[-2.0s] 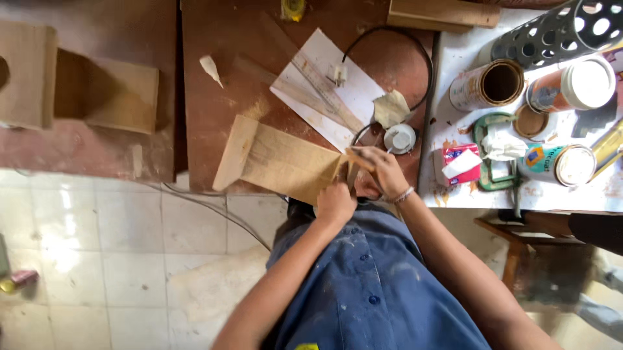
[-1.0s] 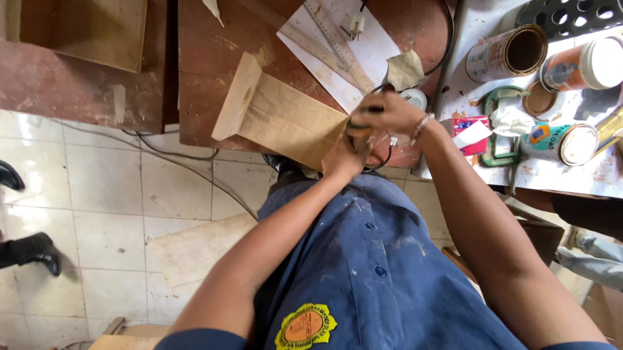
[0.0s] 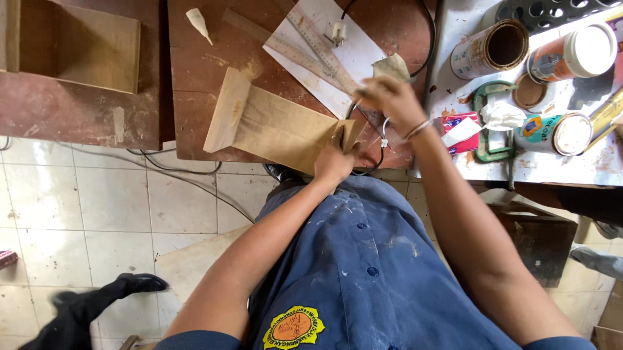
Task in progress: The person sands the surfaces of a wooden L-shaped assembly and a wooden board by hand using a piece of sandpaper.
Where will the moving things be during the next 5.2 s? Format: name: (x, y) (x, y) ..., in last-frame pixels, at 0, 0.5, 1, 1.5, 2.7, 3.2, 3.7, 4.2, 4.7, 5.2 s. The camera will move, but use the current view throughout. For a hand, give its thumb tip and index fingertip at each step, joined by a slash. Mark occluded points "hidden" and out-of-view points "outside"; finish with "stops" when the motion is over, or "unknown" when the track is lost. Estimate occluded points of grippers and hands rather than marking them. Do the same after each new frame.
U-shaped wooden assembly: (282, 128) (283, 128) (283, 122) (302, 103) (309, 96) (294, 119) (290, 125) (290, 132) (304, 115) (292, 113)
round orange and black sanding pad: (362, 99) (354, 120) (402, 125) (400, 154) (379, 131) (375, 106) (382, 186) (368, 189) (377, 173) (349, 150)
left hand: (362, 144)/(345, 139) (361, 143)/(341, 137) (360, 127)/(359, 113) (360, 137)/(360, 131) (364, 138)/(354, 112) (346, 193)/(331, 161) (334, 195)/(347, 155) (335, 197)/(355, 180) (348, 171)/(348, 158) (327, 117)/(327, 104)
right hand: (362, 86)/(367, 86) (351, 113)/(351, 106) (399, 105)/(389, 113) (399, 133)/(392, 137) (380, 113)/(375, 110) (365, 98)/(373, 98) (382, 168)/(378, 177) (379, 171)/(367, 182) (383, 159)/(373, 169) (345, 138)/(355, 145)

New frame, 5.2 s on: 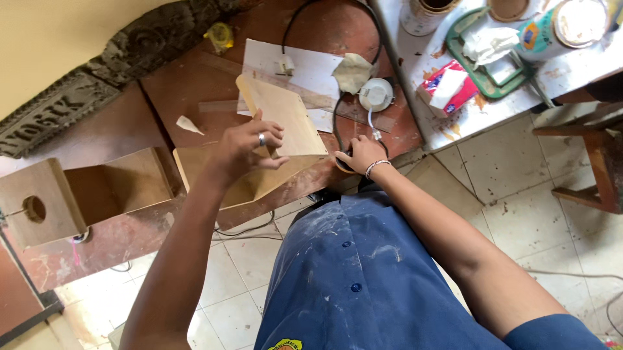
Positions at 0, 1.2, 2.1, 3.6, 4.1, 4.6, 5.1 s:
U-shaped wooden assembly: (255, 170) (211, 170) (214, 157) (215, 172) (215, 172) (228, 171) (233, 169)
round orange and black sanding pad: (348, 159) (343, 146) stops
worn piece of sandpaper: (352, 73) (352, 73) (340, 74) (280, 170) (280, 170) (279, 172) (291, 124)
left hand: (287, 157)/(279, 148) (262, 121)/(239, 96) (270, 119)/(263, 130) (263, 189)/(265, 173) (266, 186)/(265, 179) (279, 183)/(275, 178) (292, 186)/(279, 179)
right hand: (335, 153)/(351, 151) (274, 144)/(276, 127) (338, 78)/(345, 54) (283, 173)/(261, 168) (284, 189)/(265, 178) (286, 174)/(268, 168) (299, 148)/(279, 145)

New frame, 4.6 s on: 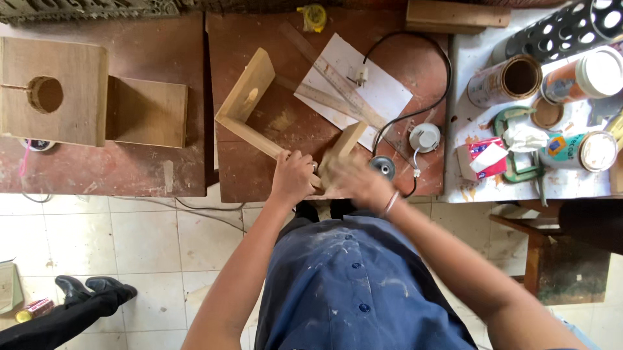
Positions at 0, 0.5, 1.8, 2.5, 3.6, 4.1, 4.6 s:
worn piece of sandpaper: (336, 170) (371, 130) (369, 129) (376, 126) (364, 143) (369, 131) (340, 159)
left hand: (313, 178)/(310, 172) (319, 186)/(310, 174) (303, 176)/(309, 173) (307, 174)/(311, 173) (312, 177)/(307, 174) (283, 161)/(281, 158) (280, 157)/(277, 158)
right hand: (344, 174)/(331, 162) (366, 156)/(351, 146) (362, 158)/(351, 141) (363, 152)/(350, 142) (349, 164)/(342, 148) (360, 147)/(350, 134) (353, 166)/(339, 156)

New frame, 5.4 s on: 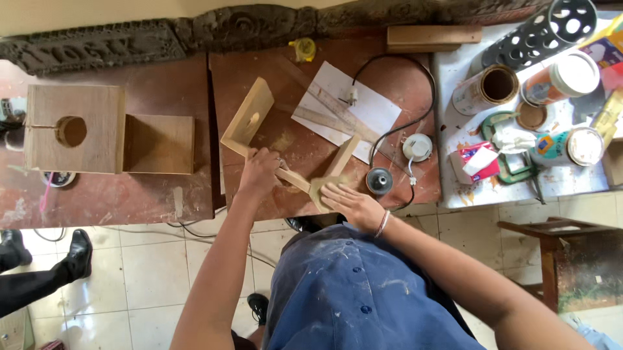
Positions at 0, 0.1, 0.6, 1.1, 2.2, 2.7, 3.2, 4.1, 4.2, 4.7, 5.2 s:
U-shaped wooden assembly: (274, 167) (274, 167) (268, 166) (275, 169) (269, 165) (278, 172) (290, 170) (308, 170) (311, 171) (314, 169) (306, 172)
worn piece of sandpaper: (328, 192) (342, 166) (409, 152) (427, 202) (398, 127) (406, 160) (408, 183) (416, 153) (409, 155) (363, 144) (334, 147)
left hand: (275, 168)/(278, 171) (275, 171)/(278, 173) (343, 180)/(334, 170) (366, 143)/(356, 142) (333, 196)/(325, 182) (255, 161)/(260, 154) (274, 164)/(271, 160) (283, 141)/(269, 160) (284, 139)/(270, 157) (278, 164)/(265, 166) (248, 162)/(250, 183)
right hand: (347, 187)/(331, 181) (371, 174)/(360, 174) (416, 151)/(414, 156) (435, 204)/(436, 199) (410, 125)/(413, 122) (406, 172)/(413, 162) (419, 188)/(423, 185) (434, 154)/(441, 155) (425, 157)/(430, 155) (372, 156)/(369, 142) (335, 169)/(320, 153)

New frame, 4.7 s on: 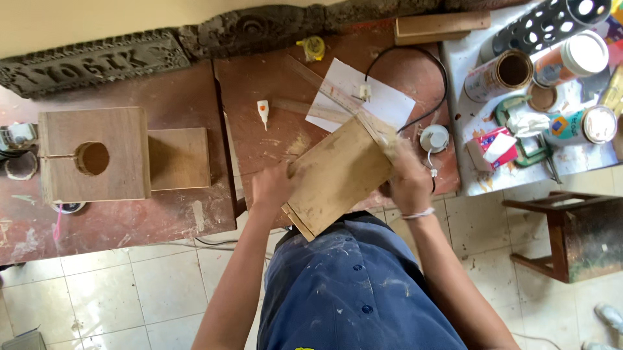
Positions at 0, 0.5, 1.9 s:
worn piece of sandpaper: (391, 148) (360, 152) (315, 223)
left hand: (303, 173)/(288, 177) (271, 174)/(274, 195) (275, 176)/(277, 195)
right hand: (402, 159)/(398, 145) (362, 174)/(346, 159) (355, 221)/(337, 211)

